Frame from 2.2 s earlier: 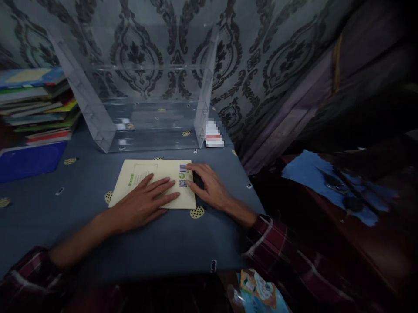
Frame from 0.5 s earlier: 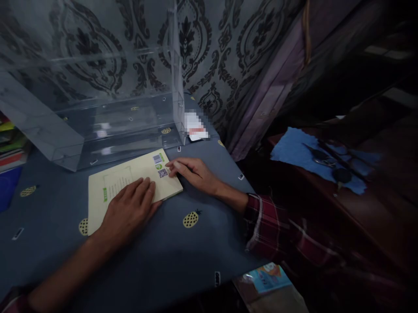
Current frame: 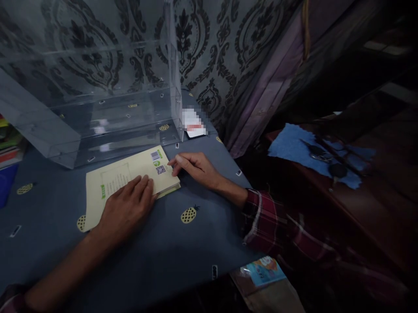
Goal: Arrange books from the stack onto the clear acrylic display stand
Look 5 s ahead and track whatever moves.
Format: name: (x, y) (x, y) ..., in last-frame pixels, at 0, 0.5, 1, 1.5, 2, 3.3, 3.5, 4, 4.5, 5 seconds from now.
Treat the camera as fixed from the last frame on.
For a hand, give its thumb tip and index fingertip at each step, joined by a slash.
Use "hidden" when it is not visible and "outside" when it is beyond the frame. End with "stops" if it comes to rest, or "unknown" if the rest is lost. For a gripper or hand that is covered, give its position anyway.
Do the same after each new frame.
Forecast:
cream and green paperback book: (131, 184) (130, 185) (135, 183) (134, 216) (138, 216) (131, 189) (130, 190) (127, 192) (130, 193) (131, 193)
left hand: (153, 193)/(153, 182) (152, 192)/(154, 182) (131, 181)/(129, 171) (107, 207)/(111, 196) (104, 263)/(118, 220) (147, 228)/(152, 211) (141, 228)/(152, 211) (142, 224)/(144, 209) (117, 193)/(117, 177) (118, 191)/(117, 176)
right hand: (172, 156)/(172, 175) (173, 159)/(172, 175) (169, 177)/(167, 181) (165, 182)/(159, 180) (168, 203)/(153, 185) (158, 198)/(149, 202) (160, 203)/(152, 207) (162, 223)/(161, 218) (139, 184)/(139, 160) (152, 229)/(146, 189)

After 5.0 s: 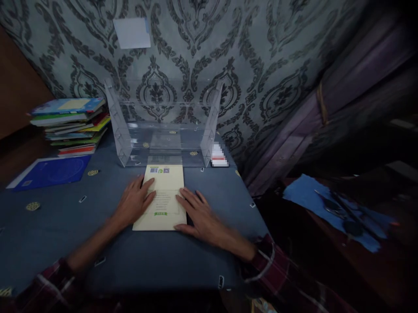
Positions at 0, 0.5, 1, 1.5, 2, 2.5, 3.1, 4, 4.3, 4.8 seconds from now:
cream and green paperback book: (161, 196) (161, 195) (160, 199) (163, 191) (172, 179) (172, 196) (172, 197) (168, 198) (153, 201) (154, 201)
left hand: (152, 191)/(152, 180) (148, 184)/(146, 174) (151, 190)/(146, 178) (153, 182)/(146, 169) (157, 183)/(161, 173) (153, 204)/(167, 194) (167, 177)/(172, 173) (192, 186)/(192, 183) (184, 191)/(185, 188) (185, 186)/(180, 186)
right hand: (173, 229)/(174, 196) (175, 235)/(174, 199) (175, 211)/(178, 185) (176, 197)/(180, 185) (193, 180)/(191, 178) (187, 192)/(180, 192) (197, 187)/(187, 182) (203, 185)/(196, 181) (202, 185)/(193, 177) (201, 186)/(192, 174)

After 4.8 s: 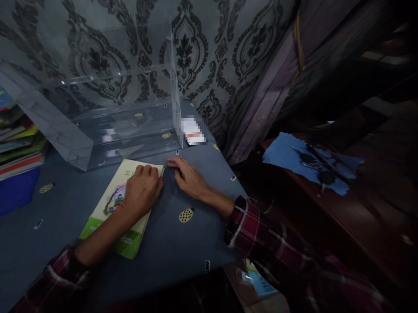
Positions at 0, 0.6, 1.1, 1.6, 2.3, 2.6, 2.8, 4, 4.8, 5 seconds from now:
cream and green paperback book: (125, 204) (125, 204) (130, 202) (132, 197) (131, 195) (131, 195) (131, 196) (131, 195) (134, 194) (136, 194)
left hand: (158, 177)/(155, 178) (158, 176)/(155, 179) (143, 220)/(151, 193) (138, 235)/(147, 217) (145, 230)/(151, 215) (143, 230)/(149, 215) (143, 230)/(149, 215) (152, 227)/(151, 208) (123, 196)/(129, 183) (110, 178)/(114, 170)
right hand: (177, 172)/(164, 162) (176, 173)/(162, 160) (170, 179)/(158, 171) (163, 180)/(153, 170) (156, 196)/(145, 193) (155, 198)/(145, 196) (152, 203)/(144, 197) (143, 177)/(143, 161) (145, 177)/(144, 163) (154, 167)/(153, 159)

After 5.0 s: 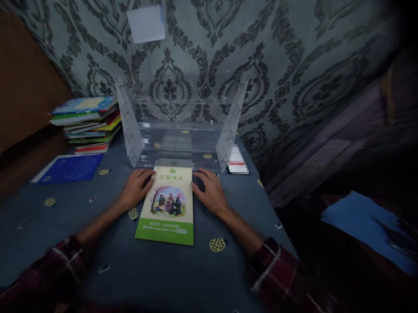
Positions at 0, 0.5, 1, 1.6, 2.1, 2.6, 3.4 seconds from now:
left hand: (153, 179)/(157, 173) (152, 179)/(157, 171) (153, 180)/(158, 172) (154, 180)/(163, 174) (175, 191)/(190, 186) (173, 227)/(193, 232) (151, 178)/(146, 165)
right hand: (192, 182)/(191, 174) (190, 187)/(189, 176) (190, 189)/(186, 176) (188, 189)/(187, 177) (193, 185)/(185, 176) (189, 187)/(187, 177) (184, 201)/(185, 186)

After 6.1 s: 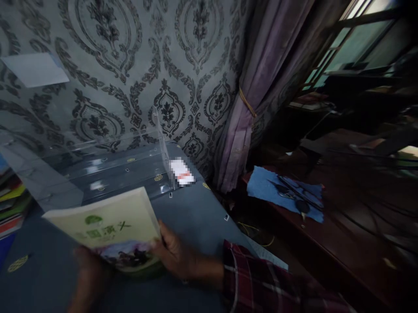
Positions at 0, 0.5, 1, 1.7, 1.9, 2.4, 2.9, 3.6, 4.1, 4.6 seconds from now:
cream and green paperback book: (118, 239) (130, 241) (122, 243) (108, 255) (107, 254) (105, 259) (110, 273) (96, 265) (115, 255) (116, 195)
right hand: (149, 239)/(134, 233) (151, 248)/(129, 235) (139, 279)/(119, 271) (114, 244)/(101, 255) (111, 249)/(96, 263) (103, 265)/(92, 253) (133, 199)/(124, 207) (120, 226)/(119, 231) (148, 261)/(135, 250) (136, 202)/(134, 188)

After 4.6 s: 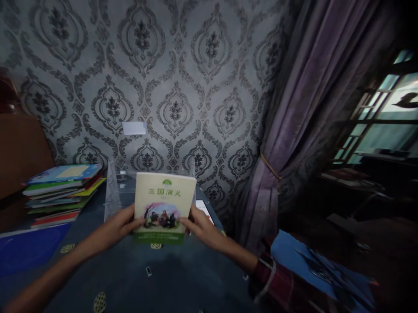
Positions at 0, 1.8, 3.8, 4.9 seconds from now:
cream and green paperback book: (162, 210) (179, 140) (180, 148) (179, 147)
left hand: (146, 218)/(150, 215) (169, 149)/(169, 143) unknown
right hand: (177, 218)/(172, 209) (188, 147)/(188, 139) (197, 157)/(197, 153) (158, 256)/(154, 261)

